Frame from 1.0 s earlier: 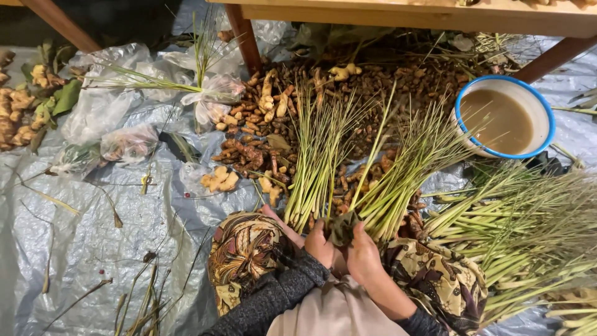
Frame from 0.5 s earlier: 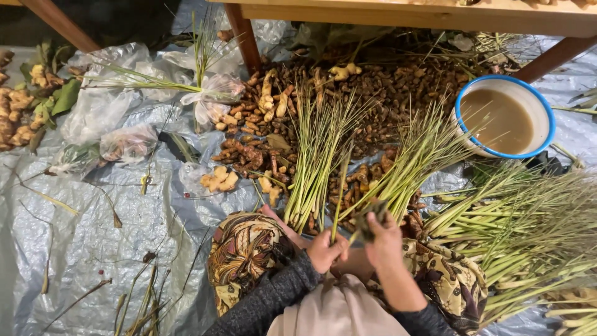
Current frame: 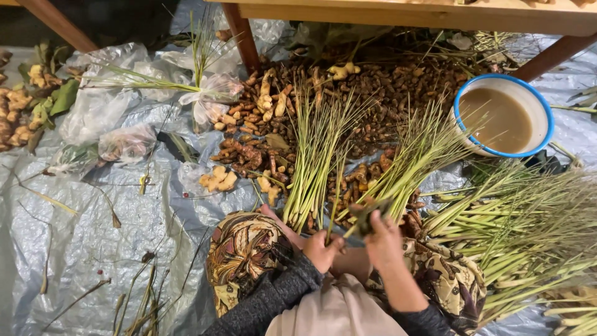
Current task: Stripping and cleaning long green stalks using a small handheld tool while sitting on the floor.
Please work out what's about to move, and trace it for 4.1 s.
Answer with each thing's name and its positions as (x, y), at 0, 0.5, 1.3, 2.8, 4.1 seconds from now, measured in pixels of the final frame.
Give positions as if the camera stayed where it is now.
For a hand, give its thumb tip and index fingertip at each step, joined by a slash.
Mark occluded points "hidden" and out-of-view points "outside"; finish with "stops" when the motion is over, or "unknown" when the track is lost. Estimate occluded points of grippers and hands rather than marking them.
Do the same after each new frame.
dark green scrubbing cloth: (370, 216) (348, 227) (391, 208) (348, 231) (350, 226)
single lemongrass stalk: (337, 191) (349, 191) (386, 208) (372, 193) (374, 188)
right hand: (370, 214)/(365, 206) (344, 225)/(345, 211) (386, 209)/(382, 197) (345, 227)/(337, 219) (345, 228)/(342, 222)

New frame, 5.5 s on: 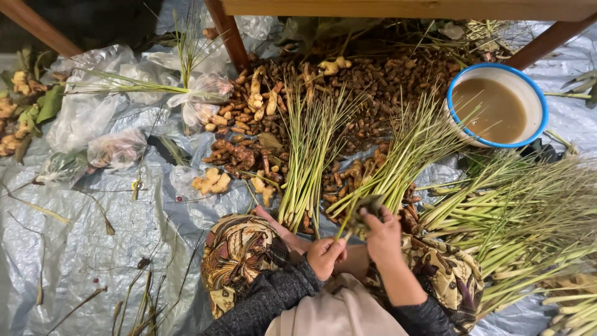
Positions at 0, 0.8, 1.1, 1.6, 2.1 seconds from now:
dark green scrubbing cloth: (368, 211) (350, 221) (388, 193) (392, 196) (382, 209)
single lemongrass stalk: (364, 192) (365, 192) (361, 195) (333, 184) (383, 207)
left hand: (344, 239)/(342, 260) (335, 237)/(335, 252) (341, 237)/(346, 252) (327, 225)/(339, 236) (343, 240)/(343, 255)
right hand: (362, 215)/(363, 205) (343, 222)/(345, 219) (374, 197)/(381, 199) (383, 200)/(392, 204) (375, 208)/(373, 204)

